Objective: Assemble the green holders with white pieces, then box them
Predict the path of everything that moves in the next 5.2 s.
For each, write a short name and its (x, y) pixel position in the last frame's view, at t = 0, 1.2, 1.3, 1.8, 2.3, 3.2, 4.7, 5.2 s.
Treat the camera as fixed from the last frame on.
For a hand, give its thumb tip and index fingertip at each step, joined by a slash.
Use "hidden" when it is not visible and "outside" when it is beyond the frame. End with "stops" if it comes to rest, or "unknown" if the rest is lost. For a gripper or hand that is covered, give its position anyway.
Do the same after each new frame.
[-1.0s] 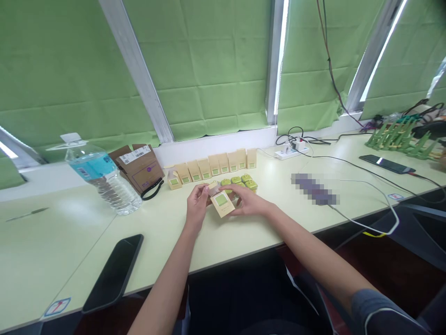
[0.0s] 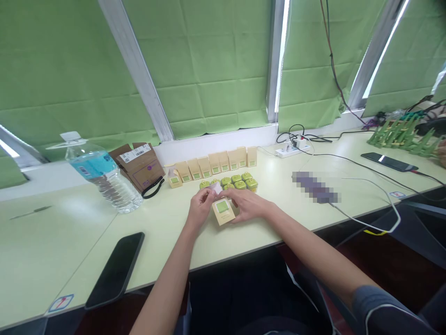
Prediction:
small tan carton with green label: (224, 210) (218, 195) (216, 192) (218, 189) (221, 191) (209, 185) stops
green-lidded holder: (252, 185) (252, 185) (252, 185) hidden hidden (251, 182) (226, 203) (226, 199)
left hand: (216, 191)/(216, 198) (208, 188)/(197, 186) (206, 187)/(194, 182) (210, 191)/(205, 180) (225, 202)/(215, 183) (216, 190)/(203, 179) stops
right hand: (228, 222)/(217, 197) (226, 209)/(222, 181) (227, 204)/(225, 180) (231, 192)/(230, 175) (230, 197)/(226, 178) (245, 179)/(243, 175) (227, 218)/(226, 203) (228, 213)/(226, 198)

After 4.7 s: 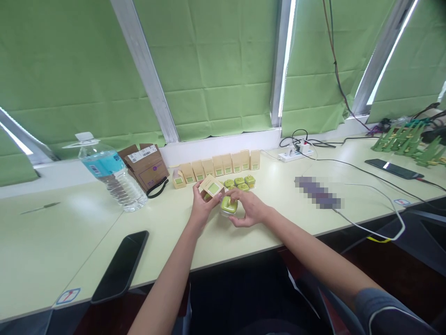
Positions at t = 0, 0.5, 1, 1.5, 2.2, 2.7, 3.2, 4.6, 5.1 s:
small tan carton with green label: (212, 188) (213, 187) (212, 185) (211, 184) (212, 184) (218, 186) (222, 190) (226, 193) (226, 194)
green-lidded holder: (229, 205) (230, 201) (228, 196) (226, 196) (227, 195) (230, 195) hidden hidden hidden
left hand: (221, 194)/(205, 182) (221, 194)/(205, 182) (220, 193)/(204, 181) (219, 192)/(204, 179) (220, 192)/(205, 179) (226, 198)/(211, 180) (227, 200)/(216, 182) (226, 203)/(217, 179) (228, 204)/(218, 181)
right hand: (230, 219)/(230, 204) (231, 215)/(230, 200) (230, 207)/(227, 192) (229, 205)/(221, 192) (228, 204)/(222, 190) (225, 206)/(226, 185) (227, 208)/(225, 182) (230, 207)/(225, 183) (231, 203)/(226, 186)

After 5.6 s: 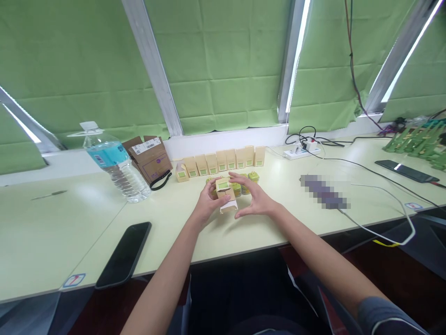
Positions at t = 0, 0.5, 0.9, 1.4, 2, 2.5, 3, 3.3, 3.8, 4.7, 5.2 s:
small tan carton with green label: (225, 191) (229, 190) (230, 188) (227, 188) (229, 191) (231, 192) (225, 193) (221, 191) (193, 175) (167, 182) (166, 179)
left hand: (230, 197)/(221, 179) (230, 196)/(224, 179) (226, 191)/(224, 178) (224, 189)/(223, 179) (231, 200)/(227, 185) (230, 199)/(228, 190) (222, 188)/(223, 179) (223, 189)/(222, 183) (192, 176)/(186, 175) (166, 184)/(162, 180) (175, 186)/(175, 185)
right hand: (235, 219)/(229, 181) (233, 204)/(230, 182) (234, 200)/(231, 186) (235, 195)/(232, 192) (233, 198)/(228, 179) (233, 198)/(228, 186) (231, 203)/(227, 186) (230, 208)/(229, 183) (237, 189)/(236, 182) (239, 188)/(237, 186) (239, 189)/(236, 188)

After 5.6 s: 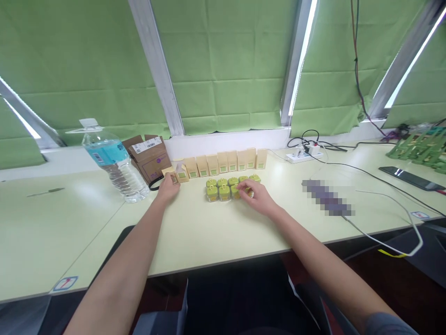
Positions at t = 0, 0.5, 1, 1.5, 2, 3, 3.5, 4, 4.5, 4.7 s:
small tan carton with green label: (182, 173) (185, 171) (198, 171) (229, 171) (241, 184) (241, 193) (236, 187) (228, 183) (235, 186) (236, 186)
left hand: (178, 184)/(175, 176) (183, 178)/(182, 174) (191, 177)/(190, 179) (226, 175)/(227, 178) (219, 176)/(219, 175) (239, 198)/(234, 184) (231, 187)/(226, 179) (225, 182)/(219, 179) (231, 187)/(225, 181) (231, 187)/(225, 181)
right hand: (241, 191)/(238, 191) (241, 191)/(238, 192) (240, 192)/(237, 193) (237, 191)/(236, 178) (237, 194)/(236, 174) (242, 190)/(243, 176) (248, 183)/(245, 178) (246, 195)/(247, 183) stops

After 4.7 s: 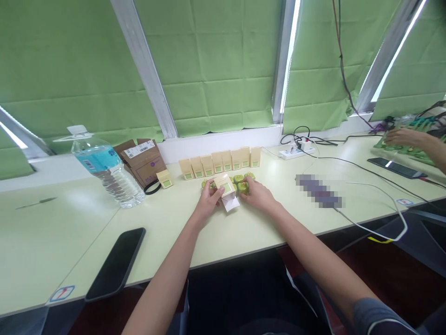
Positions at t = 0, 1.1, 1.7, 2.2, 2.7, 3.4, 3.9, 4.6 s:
small tan carton with green label: (224, 186) (216, 180) (213, 179) stops
green-lidded holder: (242, 188) (238, 187) (232, 191) (230, 193) (231, 190) (229, 189) stops
left hand: (225, 187)/(220, 182) (225, 188)/(209, 174) (224, 187)/(207, 175) (225, 189)/(208, 174) stops
right hand: (242, 195)/(243, 184) (237, 194)/(237, 182) (231, 201)/(230, 185) (231, 204)/(229, 187) (232, 200)/(230, 184) (231, 197)/(229, 183) stops

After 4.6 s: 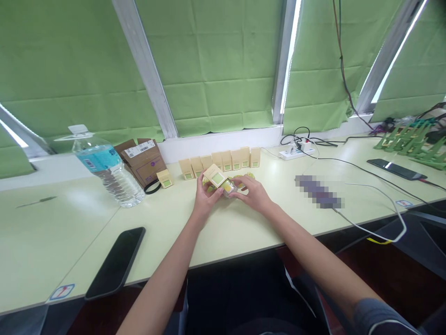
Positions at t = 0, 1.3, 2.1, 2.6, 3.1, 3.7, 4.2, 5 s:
small tan carton with green label: (215, 177) (231, 183) (232, 185) (233, 185) (232, 186) (230, 187) stops
left hand: (224, 189)/(207, 171) (233, 203)/(220, 171) (232, 203)/(220, 171) (228, 198)/(221, 174) (227, 196)/(221, 175) (231, 198)/(222, 174) (226, 193)/(220, 174) (231, 198)/(221, 174)
right hand: (230, 195)/(230, 182) (235, 192)/(230, 172) (232, 196)/(229, 175) stops

